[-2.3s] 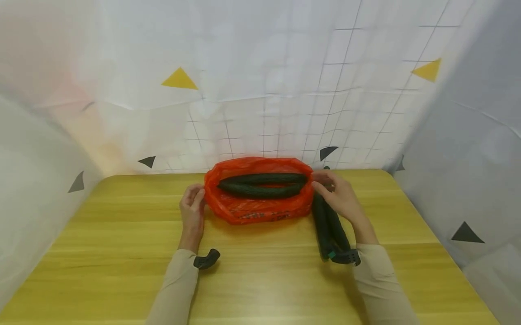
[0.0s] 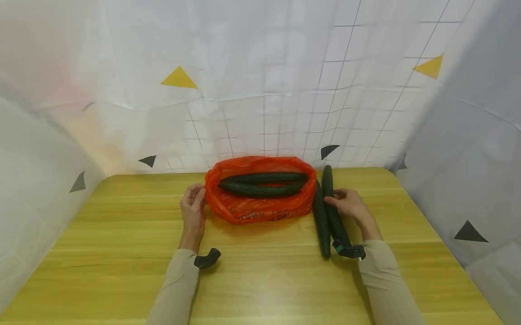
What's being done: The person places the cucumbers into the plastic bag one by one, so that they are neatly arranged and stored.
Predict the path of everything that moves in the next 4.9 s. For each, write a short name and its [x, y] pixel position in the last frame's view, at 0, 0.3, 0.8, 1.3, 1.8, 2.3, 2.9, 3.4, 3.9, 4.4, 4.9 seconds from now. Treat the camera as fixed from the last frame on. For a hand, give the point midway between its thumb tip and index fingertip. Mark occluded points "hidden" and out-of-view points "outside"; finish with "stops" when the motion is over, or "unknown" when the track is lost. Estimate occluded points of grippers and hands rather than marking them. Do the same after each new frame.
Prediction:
dark green cucumber: [332, 209] [333, 209] [335, 203] [339, 193] [342, 181] [346, 169] [347, 157] [345, 153] [343, 151] [331, 153] [317, 154]
right hand: [335, 195] [337, 194] [341, 190] [348, 178] [353, 169] [356, 163] [358, 157] [355, 154] [352, 153] [337, 158] [323, 161]

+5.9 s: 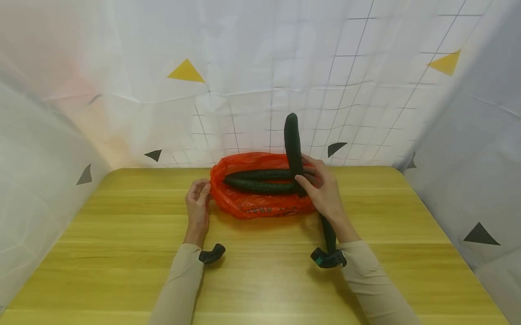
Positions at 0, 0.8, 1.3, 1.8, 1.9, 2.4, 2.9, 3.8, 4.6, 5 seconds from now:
dark green cucumber: [295, 156] [273, 164] [264, 173] [258, 183] [257, 185] [255, 194] [255, 201] [258, 206] stops
right hand: [304, 166] [289, 178] [283, 184] [278, 191] [277, 193] [273, 199] [272, 203] [272, 207] [276, 215] [280, 210]

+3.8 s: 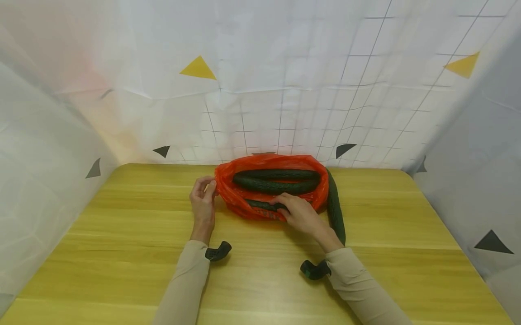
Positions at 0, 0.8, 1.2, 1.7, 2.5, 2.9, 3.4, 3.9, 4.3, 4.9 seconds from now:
dark green cucumber: [335, 211] [335, 211] [335, 211] [335, 211] [335, 211] [335, 211] [335, 211] [335, 211] [351, 219] [350, 218]
right hand: [280, 207] [284, 215] [288, 210] [305, 195] [334, 179] [342, 177] [345, 181] [340, 188] stops

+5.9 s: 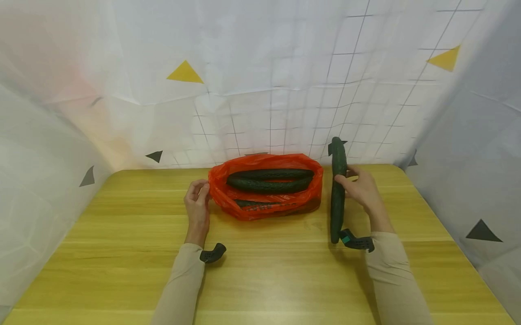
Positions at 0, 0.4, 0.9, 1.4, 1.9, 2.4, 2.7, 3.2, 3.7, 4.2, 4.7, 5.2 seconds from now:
dark green cucumber: [339, 190] [344, 175] [348, 165] [349, 156] [348, 148] [337, 149] [329, 151] [322, 153] [313, 154] [297, 162] [287, 166] [279, 173]
right hand: [346, 170] [355, 158] [361, 151] [360, 147] [359, 145] [347, 148] [338, 150] [330, 151] [321, 155] [302, 163] [295, 168] [288, 173]

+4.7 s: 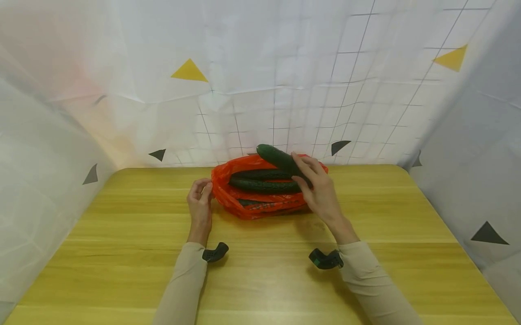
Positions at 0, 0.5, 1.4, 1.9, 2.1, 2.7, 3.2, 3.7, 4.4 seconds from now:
dark green cucumber: [291, 165] [282, 172] [267, 181] [264, 186] [265, 187] [266, 189] [267, 192] stops
right hand: [299, 167] [291, 173] [276, 179] [272, 186] [272, 187] [271, 190] [271, 192] [274, 194] [293, 185]

